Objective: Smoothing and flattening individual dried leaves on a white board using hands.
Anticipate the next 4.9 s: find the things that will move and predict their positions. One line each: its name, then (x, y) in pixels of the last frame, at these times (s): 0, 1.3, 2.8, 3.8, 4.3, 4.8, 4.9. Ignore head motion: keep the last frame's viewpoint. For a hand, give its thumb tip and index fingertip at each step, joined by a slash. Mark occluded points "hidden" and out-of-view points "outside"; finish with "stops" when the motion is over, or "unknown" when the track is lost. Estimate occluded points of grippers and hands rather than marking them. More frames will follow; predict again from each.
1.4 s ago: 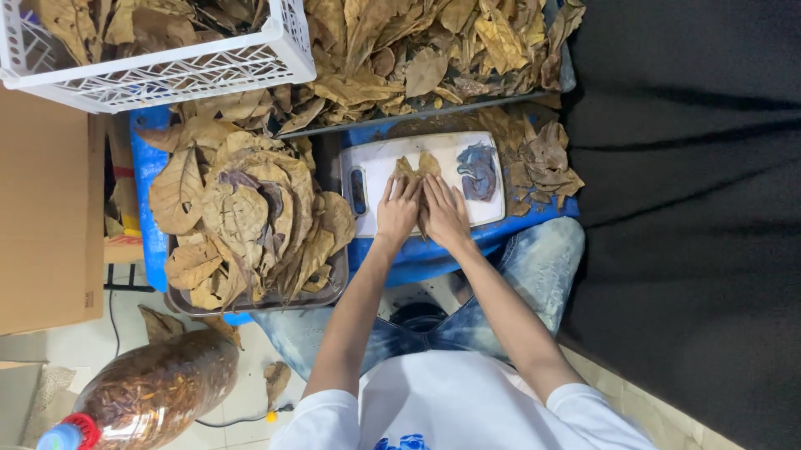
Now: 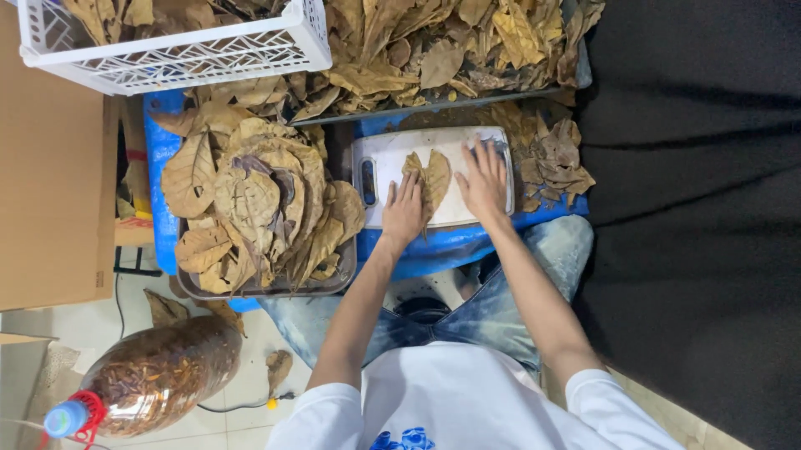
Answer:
small blue-grey cloth: (486, 162) (436, 148) (440, 181) (437, 180) (442, 154) (431, 179) (425, 163)
right hand: (454, 179)/(459, 151) (438, 155)/(430, 136) (434, 207)/(427, 181) (431, 204)/(425, 180) (441, 170)/(439, 147) (426, 199)/(417, 184) (422, 186)/(412, 168)

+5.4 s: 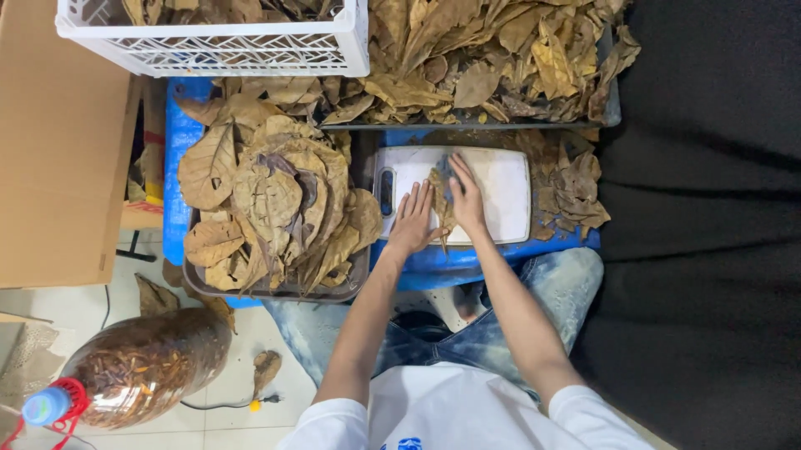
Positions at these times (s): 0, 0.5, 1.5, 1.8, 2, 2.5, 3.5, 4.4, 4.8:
split dried brown leaf: (442, 196) (442, 196) (442, 196) (442, 196) (442, 196) (442, 196) (442, 196) (454, 183) (456, 183)
small blue-grey cloth: (449, 171) (446, 201) (444, 208) (433, 173) (436, 167) (445, 209) (455, 222) (461, 195) (466, 196)
left hand: (446, 230)/(431, 186) (441, 226)/(430, 181) (441, 225)/(427, 180) (442, 226)/(423, 181) (441, 225)/(422, 181) (443, 228)/(431, 184) (439, 217)/(437, 186) (437, 208)/(445, 184) (432, 205)/(444, 185)
right hand: (451, 181)/(445, 159) (445, 221)/(431, 204) (451, 221)/(437, 202) (432, 196)/(421, 177) (431, 188)/(422, 166) (453, 223)/(440, 203) (467, 238)/(450, 221) (451, 223)/(448, 194) (471, 223)/(453, 202)

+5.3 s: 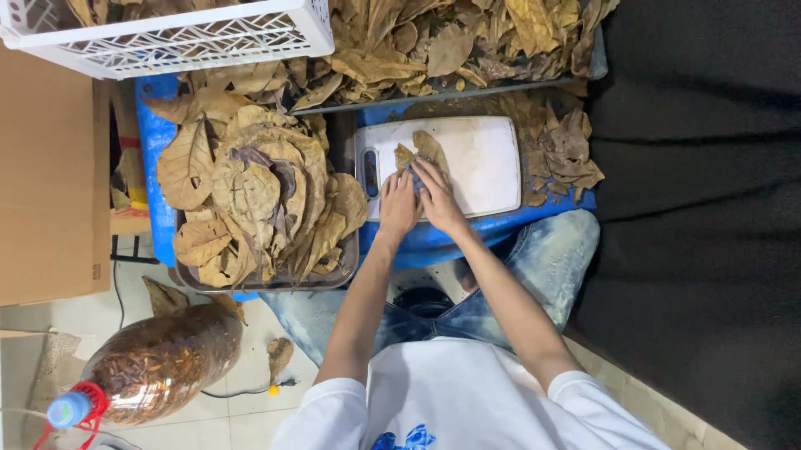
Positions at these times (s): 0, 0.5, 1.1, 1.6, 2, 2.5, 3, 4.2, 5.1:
split dried brown leaf: (423, 157) (426, 167) (418, 159) (427, 170) (420, 164) (407, 169) (423, 172) stops
small blue-grey cloth: (418, 177) (454, 200) (425, 160) (468, 200) (433, 184) (421, 139) (451, 202) stops
left hand: (419, 195)/(415, 171) (412, 193)/(422, 167) (412, 193)/(417, 173) (418, 195)/(417, 179) (431, 198)/(412, 180) (424, 196)/(411, 179) (426, 196)/(412, 180) (427, 194)/(410, 172) (434, 204)/(419, 174)
right hand: (423, 188)/(408, 161) (446, 216)/(439, 196) (425, 186)/(412, 159) (465, 230)/(456, 203) (440, 200)/(425, 176) (426, 193)/(412, 141) (455, 229)/(436, 205) (448, 226)/(433, 205) (444, 219)/(437, 192)

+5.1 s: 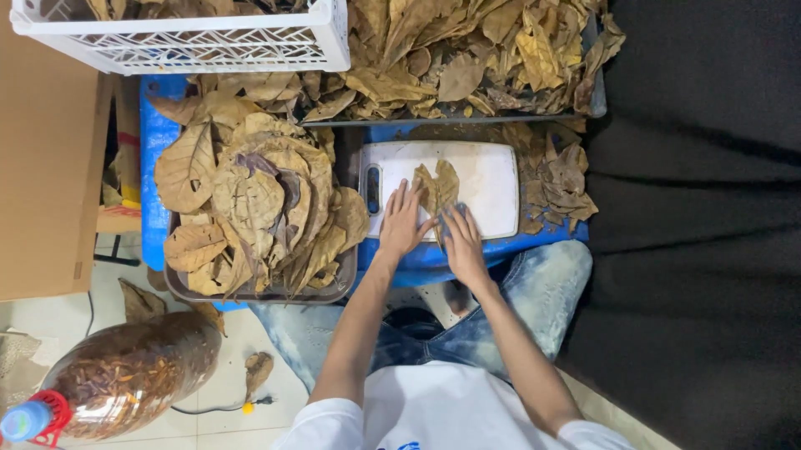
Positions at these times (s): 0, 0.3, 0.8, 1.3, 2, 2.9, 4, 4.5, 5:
split dried brown leaf: (437, 189) (443, 190) (431, 169) (445, 183) (440, 187) (440, 187) (438, 195) (438, 192) (436, 188)
small blue-grey cloth: (453, 215) (437, 212) (421, 175) (439, 196) (443, 206) (484, 168) (489, 179) stops
left hand: (438, 220)/(424, 189) (435, 228)/(430, 187) (426, 213)/(410, 175) (436, 236)/(423, 185) (438, 235)/(422, 186) (435, 229)/(420, 182) (434, 218)/(426, 190) (431, 215)/(426, 190) (423, 215)/(438, 196)
right hand: (447, 234)/(441, 207) (440, 224)/(431, 203) (422, 193)/(411, 171) (434, 212)/(426, 189) (438, 226)/(432, 202) (469, 181)/(474, 164) (444, 208)/(445, 202) stops

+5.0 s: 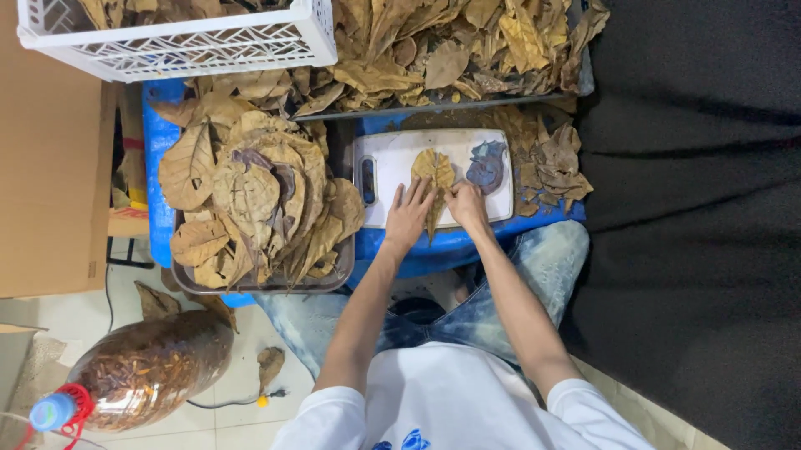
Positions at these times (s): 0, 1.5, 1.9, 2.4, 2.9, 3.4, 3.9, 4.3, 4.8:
split dried brown leaf: (432, 177) (432, 175) (432, 175) (432, 175) (432, 175) (430, 153) (453, 168) (453, 177) (447, 187)
small blue-grey cloth: (486, 166) (488, 153) (465, 184) (448, 154) (433, 196) (428, 171) (439, 183) (424, 176) (465, 181)
left hand: (422, 206)/(436, 186) (435, 211)/(431, 185) (438, 211)/(427, 181) (440, 212)/(427, 176) (438, 215)/(421, 178) (438, 214)/(415, 176) (414, 210)/(419, 179) (420, 217)/(420, 197) (442, 228)/(422, 196)
right hand: (446, 194)/(450, 192) (465, 168)/(479, 139) (457, 200)/(457, 179) (442, 167)/(442, 144) (433, 209)/(425, 189) (421, 183)/(411, 160) (445, 183)/(441, 168) (429, 189)/(421, 169) (463, 202)/(456, 181)

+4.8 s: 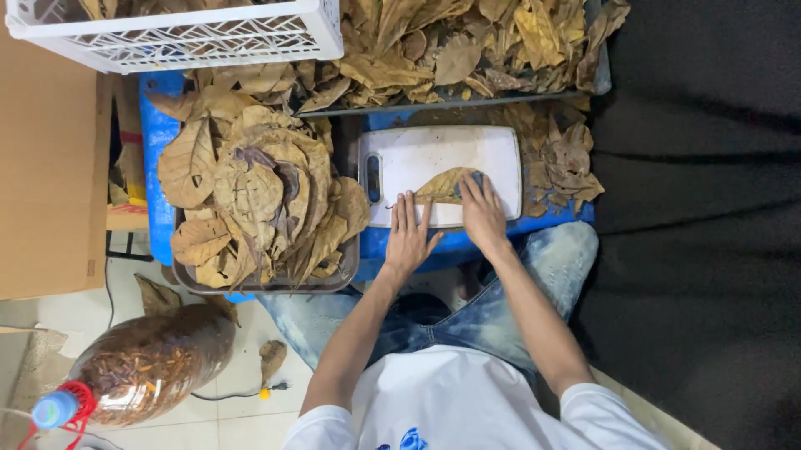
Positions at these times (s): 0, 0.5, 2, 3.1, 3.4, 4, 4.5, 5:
small blue-grey cloth: (469, 184) (474, 162) (443, 185) (475, 176) (507, 172) (456, 175) (483, 157) (463, 178)
right hand: (467, 205)/(460, 183) (469, 179)/(465, 159) (450, 207)/(435, 185) (469, 199)/(462, 179) (502, 187)/(499, 167) (459, 201)/(444, 180) (476, 180)/(474, 155) (463, 200)/(452, 180)

